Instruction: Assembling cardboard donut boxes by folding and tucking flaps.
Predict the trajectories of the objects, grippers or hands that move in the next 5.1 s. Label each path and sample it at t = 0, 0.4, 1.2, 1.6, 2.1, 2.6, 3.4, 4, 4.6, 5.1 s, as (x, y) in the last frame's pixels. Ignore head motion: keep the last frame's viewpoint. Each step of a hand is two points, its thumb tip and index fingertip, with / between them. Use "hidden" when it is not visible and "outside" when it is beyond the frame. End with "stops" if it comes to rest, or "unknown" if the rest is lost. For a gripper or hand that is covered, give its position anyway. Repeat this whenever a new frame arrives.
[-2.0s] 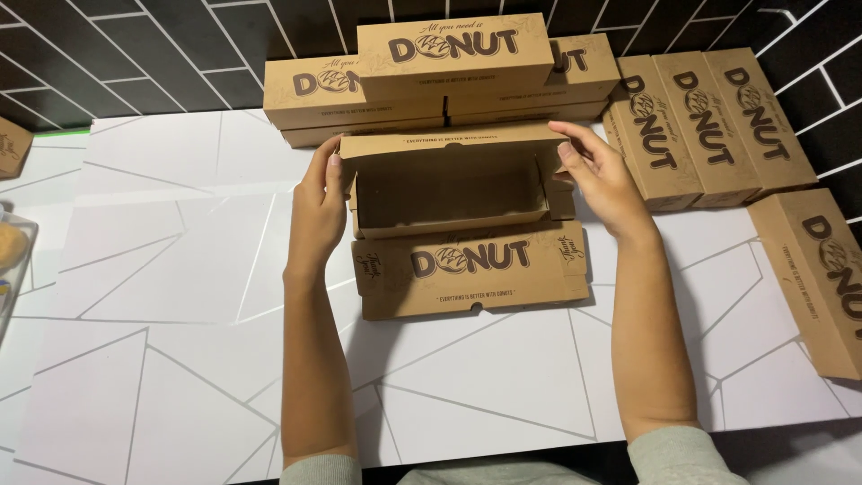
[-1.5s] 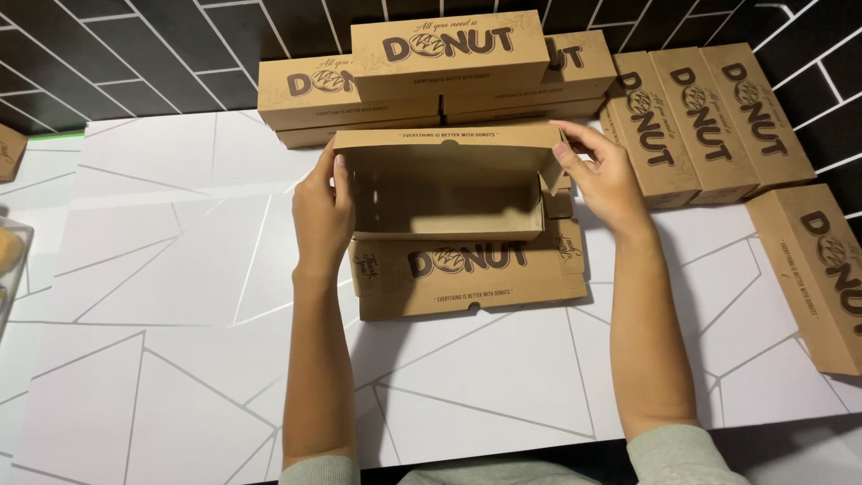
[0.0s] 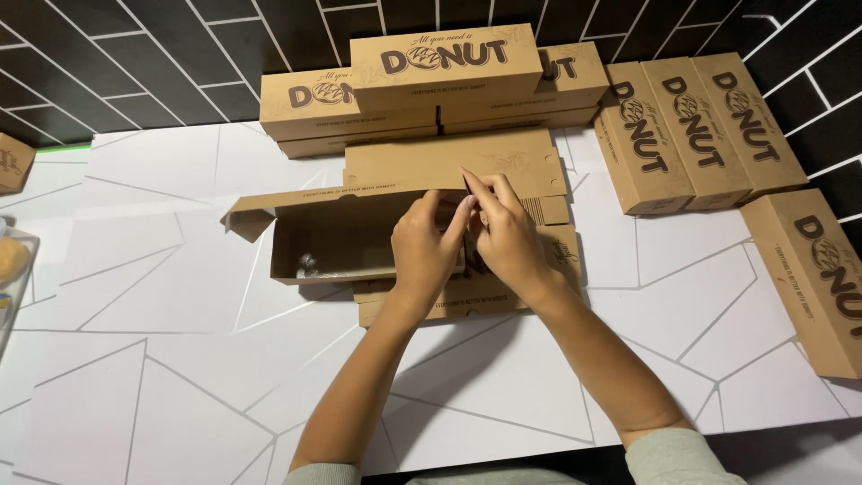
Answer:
brown cardboard donut box: (366, 234) (361, 223) (366, 225) (365, 226) (366, 227) (367, 221) (390, 224) (442, 221) (481, 190) (474, 189)
left hand: (473, 201)/(451, 205) (460, 200)/(453, 199) (462, 203)/(456, 204) (463, 201)/(457, 202) (466, 202)/(458, 204) (470, 206)/(458, 195) (485, 230)/(482, 202) (471, 218)/(479, 195) (374, 181)/(392, 170) (362, 184)/(367, 162)
right hand: (480, 216)/(462, 170) (476, 196)/(474, 185) (478, 197)/(476, 186) (479, 197)/(473, 186) (485, 199)/(473, 190) (480, 200)/(473, 190) (485, 190)/(477, 168) (544, 187)/(523, 154) (599, 166)/(587, 134) (594, 165)/(579, 133)

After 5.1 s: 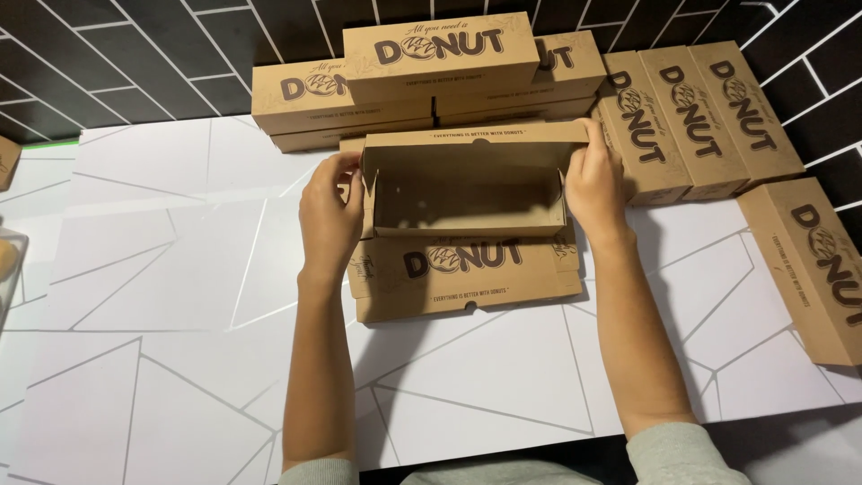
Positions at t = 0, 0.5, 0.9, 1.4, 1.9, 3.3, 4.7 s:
brown cardboard donut box: (471, 182) (476, 193) (530, 204) (534, 201) (538, 207) (531, 200) (445, 192)
left hand: (357, 178)/(362, 156) (370, 194)/(371, 162) (428, 207)/(431, 174) (413, 200)/(416, 178) (438, 205)/(444, 189) (442, 197)/(434, 183) (331, 189)/(335, 156)
right hand: (592, 157)/(577, 124) (571, 162)/(593, 96) (470, 197)/(448, 177) (452, 220)/(473, 228) (456, 213)/(467, 201) (442, 230)/(453, 180) (558, 163)/(546, 129)

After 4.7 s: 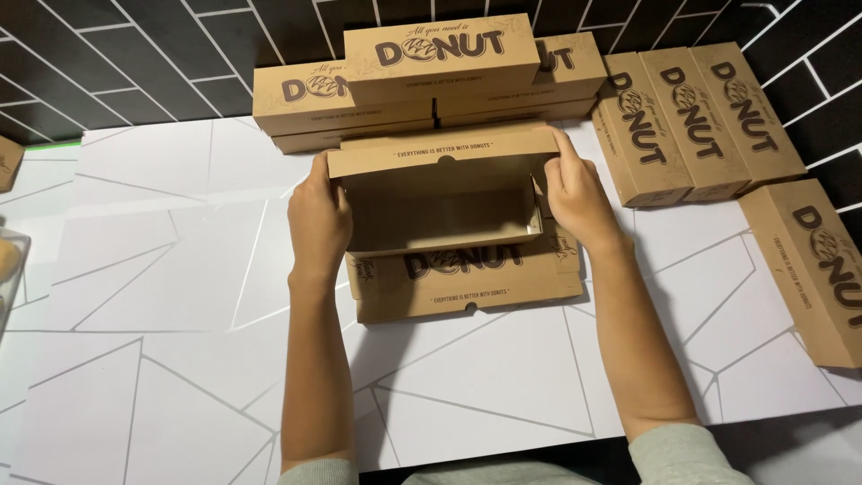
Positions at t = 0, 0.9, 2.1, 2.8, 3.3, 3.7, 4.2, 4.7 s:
brown cardboard donut box: (444, 193) (453, 189) (458, 199) (455, 199) (458, 193) (456, 199) (460, 199) (461, 205)
left hand: (330, 191)/(334, 157) (339, 190)/(345, 153) (348, 192)/(356, 142) (344, 195)/(337, 132) (346, 201)/(373, 152) (348, 215)/(357, 167) (377, 222)/(370, 172) (398, 193)/(381, 179)
right hand: (557, 164)/(545, 129) (568, 164)/(551, 130) (566, 170)/(540, 122) (575, 183)/(543, 143) (568, 185)/(531, 141) (564, 198)/(535, 156) (550, 204)/(535, 156) (533, 170)/(524, 166)

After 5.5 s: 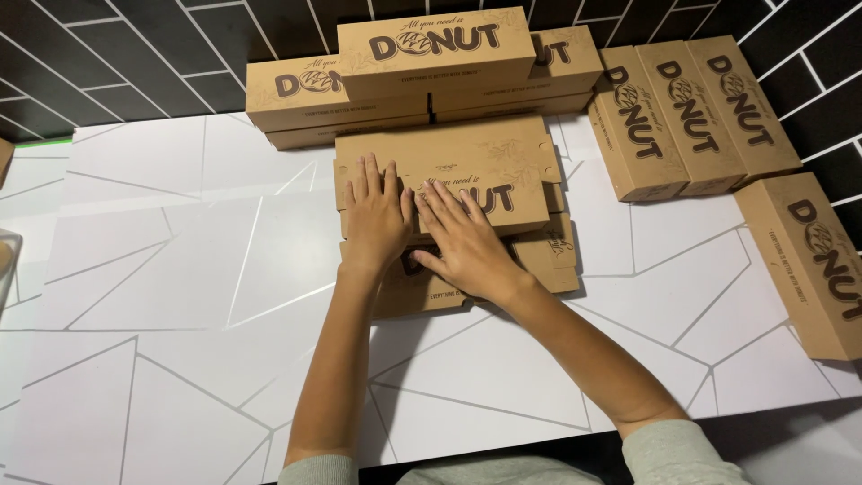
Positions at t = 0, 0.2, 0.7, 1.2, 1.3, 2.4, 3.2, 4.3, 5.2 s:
brown cardboard donut box: (453, 202) (452, 202) (450, 205) (458, 215) (460, 217) (586, 191) (748, 300) (757, 271) (757, 271)
left hand: (408, 190)/(393, 166) (411, 188)/(392, 165) (374, 179)/(343, 181) (378, 210)/(366, 187) (372, 218)/(361, 195) (354, 228)/(378, 222) (361, 237)/(376, 232) (439, 309)/(434, 260) (438, 311)/(433, 263)
right hand: (410, 254)/(415, 199) (428, 234)/(434, 189) (508, 166)/(544, 150) (547, 188)/(538, 166) (556, 194)/(546, 168) (667, 220)/(691, 204) (786, 385)/(848, 376) (695, 310)/(719, 298) (489, 305)/(489, 278)

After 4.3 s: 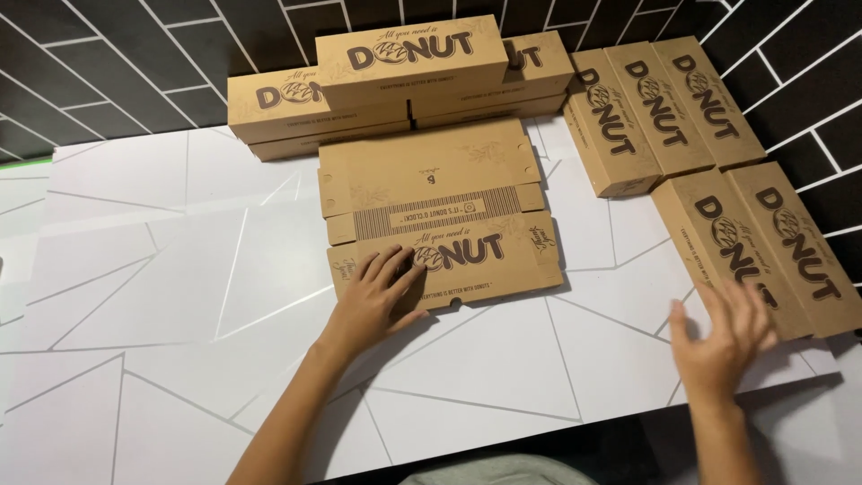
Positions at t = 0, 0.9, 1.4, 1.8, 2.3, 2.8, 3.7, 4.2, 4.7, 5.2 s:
left hand: (429, 310)/(422, 262) (428, 313)/(421, 265) (428, 313)/(422, 266) (405, 295)/(400, 280) (348, 254)/(346, 242) (333, 246)/(338, 230) (327, 243)/(319, 219) (330, 241)/(314, 221) (312, 190)/(315, 198) (309, 248)/(304, 237)
right hand: (676, 300)/(698, 286) (477, 304)/(476, 278) (477, 301)/(474, 276) (494, 283)/(498, 271) (538, 241)/(549, 213) (545, 223)/(542, 205) (537, 226)/(538, 201) (561, 225)/(562, 204) (569, 154)/(570, 158) (562, 204)/(564, 194)

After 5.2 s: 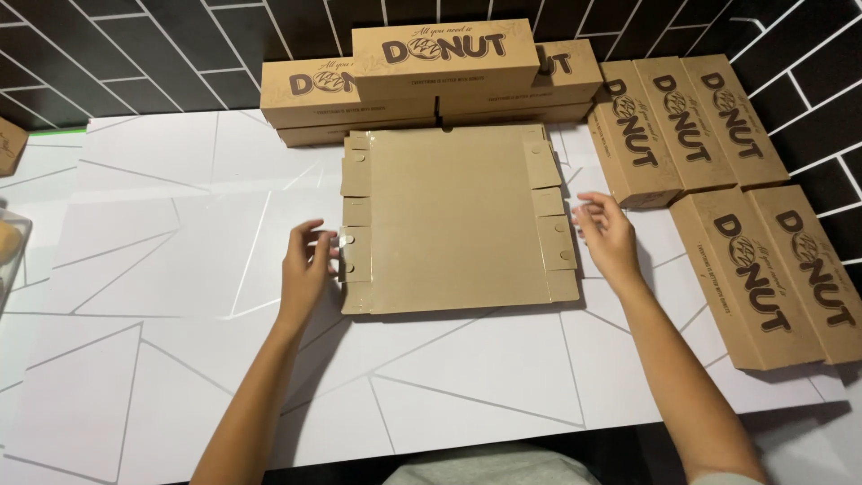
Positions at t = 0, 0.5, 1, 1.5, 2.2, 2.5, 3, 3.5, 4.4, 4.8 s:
flat unfolded donut box blank: (455, 218) (455, 218) (457, 216) (450, 210) (447, 197) (449, 198) (449, 199) stops
left hand: (326, 234)/(321, 223) (355, 293)/(340, 280) (383, 310)/(365, 316) (373, 299)/(366, 282) (367, 271)/(369, 260) (365, 272)/(369, 262) (397, 283)/(406, 274) (537, 255)/(546, 221) (538, 259)/(537, 241) (539, 259)/(536, 240)
right hand: (579, 209)/(581, 200) (565, 269)/(585, 288) (537, 304)/(562, 309) (544, 287)/(552, 272) (546, 243)/(545, 235) (554, 248)/(548, 241) (553, 249)/(547, 239) (557, 246)/(551, 238) (565, 240)/(555, 236) (566, 242)/(556, 237)

